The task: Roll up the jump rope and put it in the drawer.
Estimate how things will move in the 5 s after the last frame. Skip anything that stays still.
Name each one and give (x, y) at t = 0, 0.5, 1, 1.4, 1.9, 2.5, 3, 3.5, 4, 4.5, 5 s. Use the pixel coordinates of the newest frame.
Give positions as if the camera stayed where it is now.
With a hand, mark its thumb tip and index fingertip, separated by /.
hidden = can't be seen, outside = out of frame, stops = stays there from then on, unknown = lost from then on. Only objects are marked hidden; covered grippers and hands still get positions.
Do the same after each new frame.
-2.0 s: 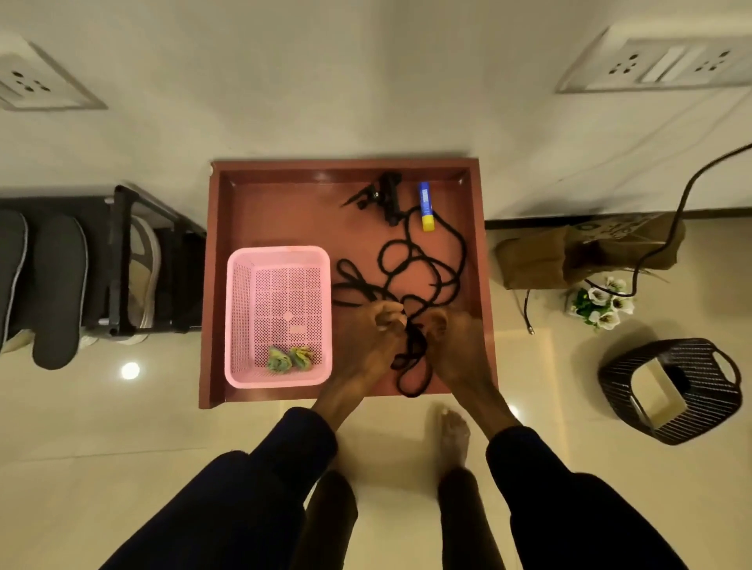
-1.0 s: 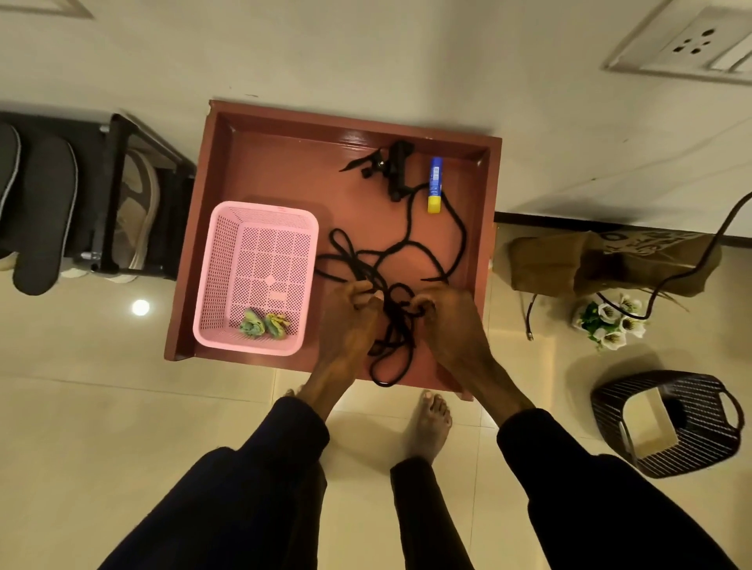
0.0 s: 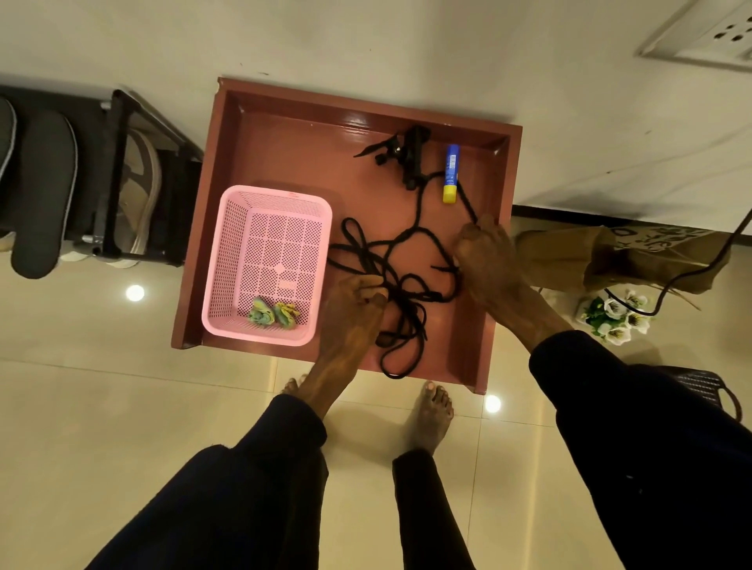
black rope: (430, 237) (424, 228) (421, 250) (410, 257) hidden hidden hidden hidden hidden hidden hidden
left hand: (383, 291)/(378, 281) (375, 249)/(384, 220) (404, 201)/(427, 180) (326, 119)/(380, 214) unknown
right hand: (468, 266)/(463, 260) (442, 211)/(425, 211) (422, 187)/(432, 170) (442, 165)/(417, 149) unknown

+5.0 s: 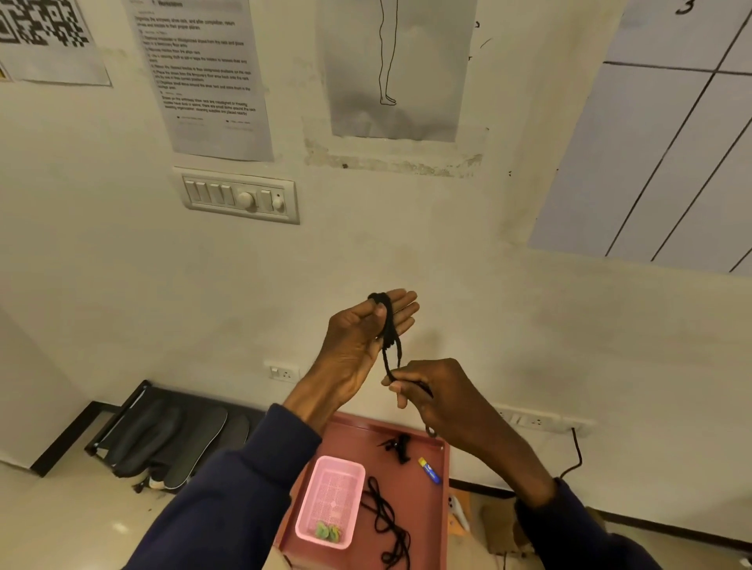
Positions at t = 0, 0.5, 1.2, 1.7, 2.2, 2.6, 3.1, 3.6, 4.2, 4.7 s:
black rope: (388, 323) (398, 363) (397, 393) (369, 363) (401, 420) (414, 414) (404, 428) (416, 428) (391, 429) (381, 506)
left hand: (386, 308)/(401, 297) (390, 344)/(426, 349) (392, 372)/(425, 387) (377, 342)/(388, 341) (402, 396)/(427, 417) (408, 369)/(411, 401) (421, 393)/(425, 425) (426, 415)/(435, 430) (384, 430)/(385, 422) (363, 511)/(364, 504)
right hand: (394, 381)/(390, 395) (421, 341)/(411, 352) (417, 335)/(411, 346) (394, 427)/(387, 441) (427, 379)/(420, 377) (430, 411)/(410, 393) (424, 419)/(418, 401) (434, 419)/(424, 406) (407, 423)/(406, 408) (390, 506)/(392, 495)

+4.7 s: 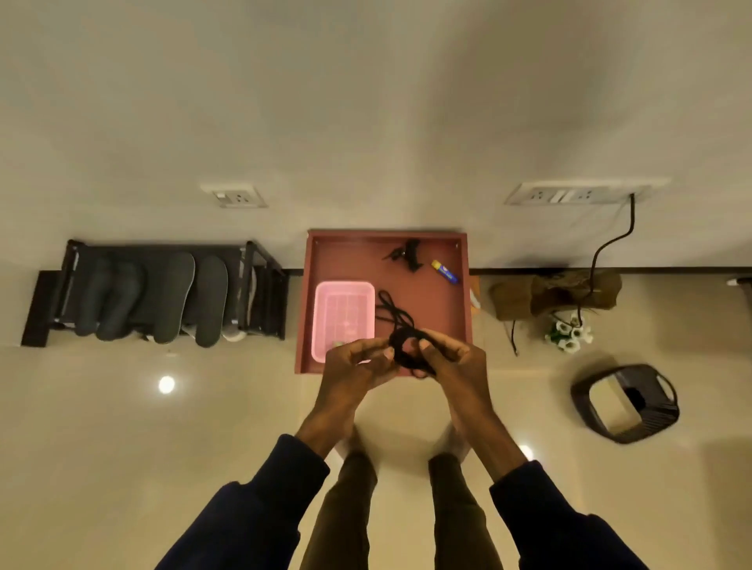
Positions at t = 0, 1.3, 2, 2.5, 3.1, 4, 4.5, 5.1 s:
black rope: (411, 349) (413, 401) (418, 406) (417, 421) (423, 406) stops
black rope: (396, 313) (396, 313) (396, 313) (396, 313) (396, 313) (411, 331) (413, 325) (406, 342)
reddish-brown drawer: hidden (385, 378) (378, 403) (381, 422) stops
left hand: (389, 356)/(387, 346) (389, 384)/(383, 383) (383, 438)/(373, 436) (384, 479)/(385, 475) (390, 430)/(389, 424) (405, 393)/(403, 388) (405, 381)/(403, 376) (411, 354)/(415, 350)
right hand: (423, 346)/(422, 331) (421, 401)/(421, 394) (422, 407)/(425, 400) (420, 421)/(421, 417) (428, 423)/(429, 417) (427, 350)/(429, 349) (422, 352)/(430, 351) (415, 366)/(413, 357)

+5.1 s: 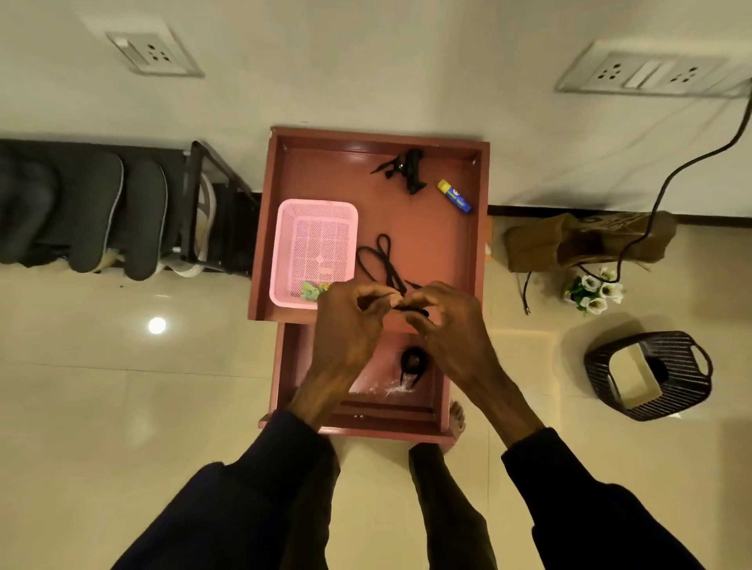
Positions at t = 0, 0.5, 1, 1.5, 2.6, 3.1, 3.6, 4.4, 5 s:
black rope: (394, 280) (431, 340) (472, 488) hidden hidden hidden hidden hidden hidden
left hand: (397, 293)/(404, 289) (358, 252)/(365, 307) unknown
right hand: (402, 313)/(400, 300) (408, 286)/(391, 274) (519, 273)/(424, 244) unknown

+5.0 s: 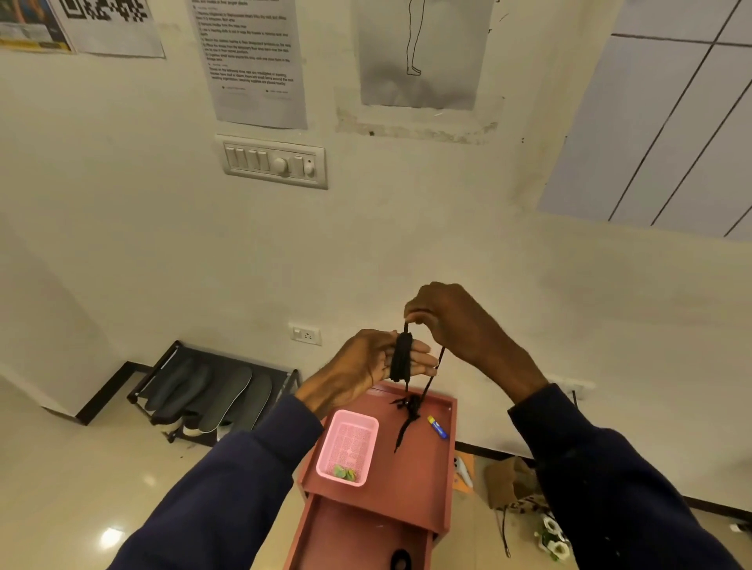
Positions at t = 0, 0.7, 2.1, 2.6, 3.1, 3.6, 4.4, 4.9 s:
black rope: (401, 357) (394, 359) (393, 381) (386, 441) (379, 474) (382, 514) (375, 550) (376, 546)
left hand: (395, 334)/(423, 348) (387, 330)/(413, 352) (380, 340)/(416, 373) (394, 386)/(408, 429) (376, 440)/(384, 462) (358, 510)/(369, 512) (356, 561)/(362, 551) (353, 549)/(359, 541)
right hand: (413, 315)/(409, 324) (420, 321)/(414, 332) (413, 367)/(408, 372) (402, 423)/(407, 426) (386, 456)/(392, 456) (386, 502)/(390, 505) (381, 546)/(382, 543) (396, 548)/(396, 539)

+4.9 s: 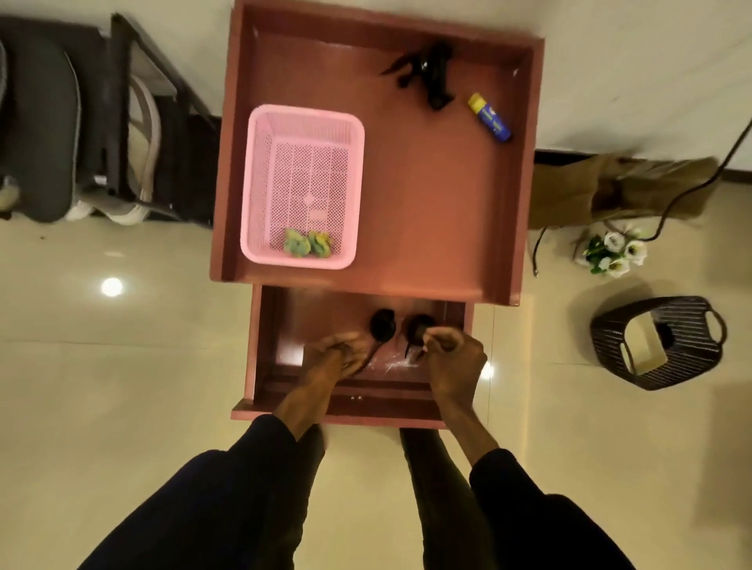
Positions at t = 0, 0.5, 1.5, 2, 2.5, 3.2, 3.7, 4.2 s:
reddish-brown drawer: (356, 355) (356, 355) (356, 355) (356, 355) (356, 355) (356, 355) (359, 352) (363, 314)
blue and yellow glue stick: (490, 118) (490, 118) (481, 111) (463, 251) (353, 327) (335, 328) (335, 328) hidden
black clamp phone holder: (427, 73) (427, 73) (439, 65) (432, 232) (317, 321) (312, 325) (312, 317) hidden
left hand: (352, 347)/(361, 336) (386, 267)/(392, 261) (404, 76)/(410, 67) (388, 253)/(388, 252) (285, 337)/(289, 330) (307, 344)/(299, 318) (325, 385)/(330, 342) (309, 307)/(335, 267)
right hand: (426, 336)/(426, 327) (454, 248)/(456, 234) (490, 132)/(494, 102) (448, 276)/(458, 258) (353, 341)/(354, 331) (358, 344)/(359, 321) (390, 360)/(392, 335) (416, 302)/(421, 278)

